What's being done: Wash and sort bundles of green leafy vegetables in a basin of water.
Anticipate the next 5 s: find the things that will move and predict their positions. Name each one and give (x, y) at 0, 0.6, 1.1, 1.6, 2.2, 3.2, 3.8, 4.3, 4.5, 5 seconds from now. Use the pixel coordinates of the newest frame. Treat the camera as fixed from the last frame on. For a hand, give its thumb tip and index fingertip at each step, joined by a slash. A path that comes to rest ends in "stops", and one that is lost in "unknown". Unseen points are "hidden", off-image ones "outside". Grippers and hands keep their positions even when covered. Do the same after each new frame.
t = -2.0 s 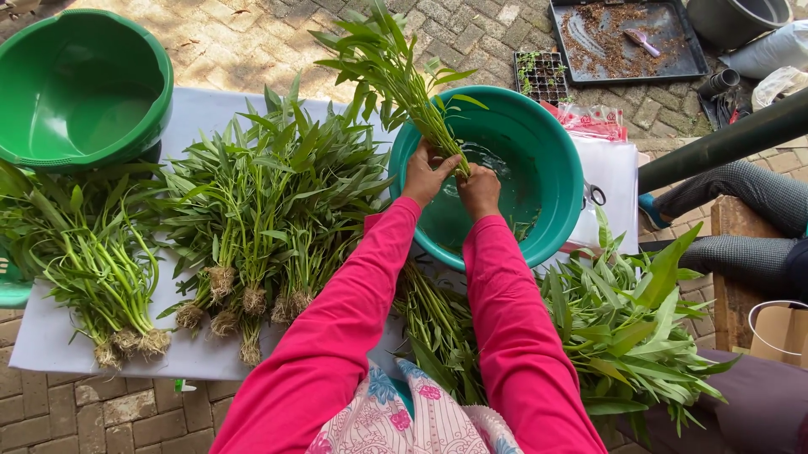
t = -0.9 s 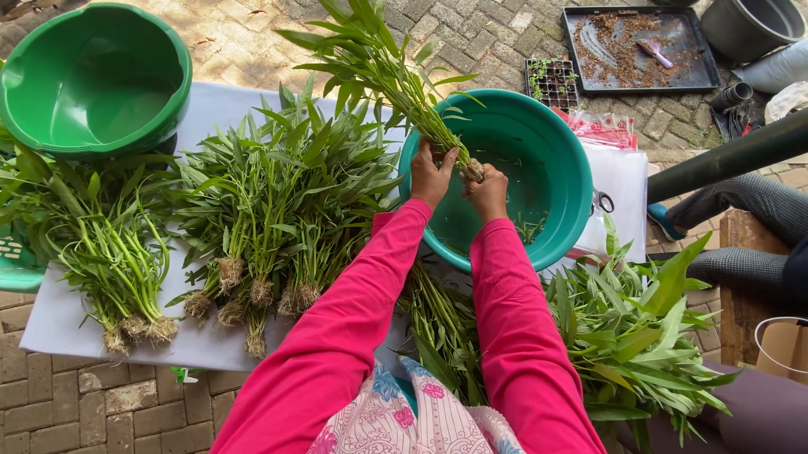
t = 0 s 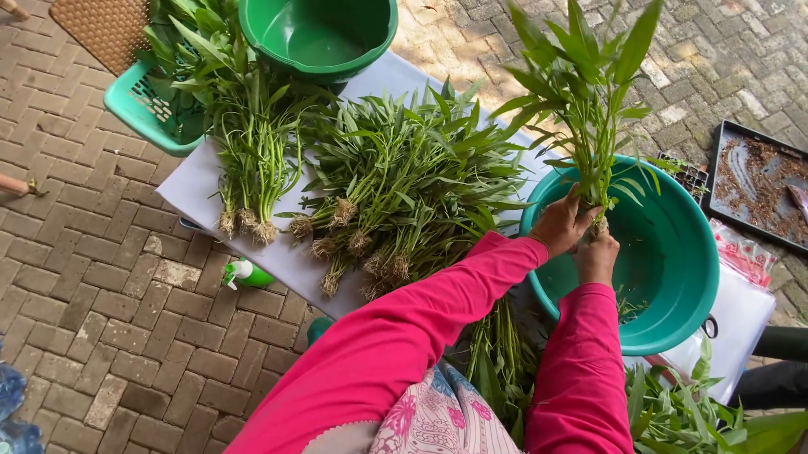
bundle of water spinach with pale roots: (588, 124) (516, 114) (298, 87) (240, 149) (230, 154) (226, 159) stops
bundle of water spinach with brown roots: (401, 184) (401, 184) (401, 184) (401, 184) (401, 184) (401, 184) (397, 193) (383, 124) (354, 103) (420, 98)
left hand: (599, 210)/(590, 186) (577, 188)/(566, 164) (344, 159)/(338, 143) (263, 191)/(232, 173) (257, 186)/(214, 170) (392, 242)/(378, 219) (381, 229)/(373, 212) (348, 223)/(351, 200) (344, 223)/(353, 198) (395, 202)/(419, 186)
right hand: (588, 228)/(584, 226) (614, 230)/(605, 230) (571, 251)/(610, 232) (602, 257)/(627, 251) (605, 243)/(636, 243) (607, 257)/(623, 246) (602, 256)/(612, 249) (608, 254)/(618, 243) (597, 253)/(615, 241) (595, 252)/(608, 246)

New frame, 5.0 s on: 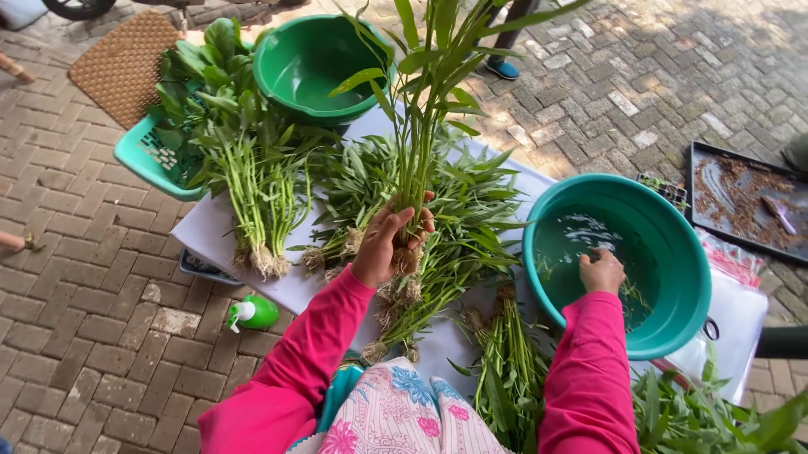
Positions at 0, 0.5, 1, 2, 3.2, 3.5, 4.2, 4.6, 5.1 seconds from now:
bundle of water spinach with brown roots: (427, 113) (485, 128) (545, 169) (564, 176) (513, 135) (475, 168) (477, 185) (534, 204) (514, 189)
left hand: (408, 209)/(428, 194) (451, 217)/(467, 211) (502, 234)/(508, 227) (515, 248)/(522, 238) (520, 244)/(526, 231) (507, 244)/(513, 235) (530, 213)/(536, 200) (545, 215)/(553, 207) (538, 222)/(540, 219)
right hand: (585, 254)/(596, 248) (568, 244)/(576, 242) (564, 210)/(558, 222) (553, 222)/(557, 218) unknown

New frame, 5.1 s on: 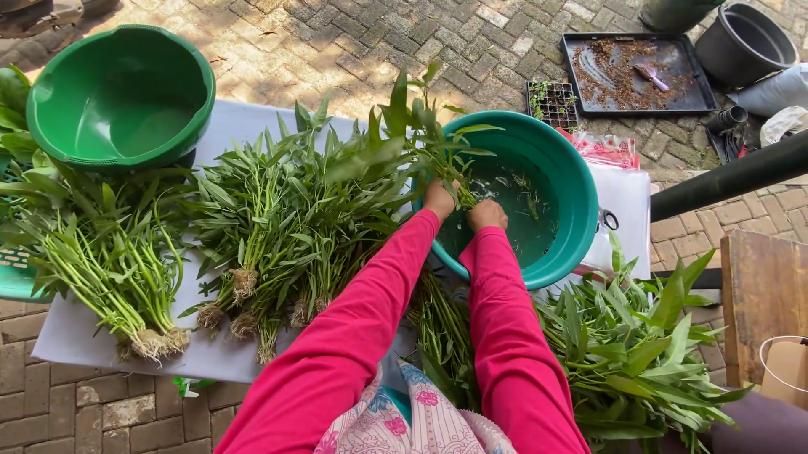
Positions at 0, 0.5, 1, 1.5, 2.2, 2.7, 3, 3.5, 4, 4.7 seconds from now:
bundle of water spinach with brown roots: (429, 151) (432, 157) (431, 154) (425, 151) (425, 154) (418, 156) (418, 154) (412, 150) (416, 150) (415, 144)
left hand: (459, 180)/(461, 176) (456, 182)/(453, 180) (456, 182)/(451, 177) (456, 181)/(453, 178) (459, 181)/(456, 181) (453, 175)/(453, 172) stops
right hand: (472, 208)/(483, 206) (486, 193)/(484, 195) (486, 196)/(493, 201) (485, 201)/(486, 193) (478, 210)/(488, 210) (478, 208)/(491, 196) (477, 206)/(483, 207) (492, 208)/(497, 209) (492, 207)/(489, 201) (475, 201)/(479, 184)

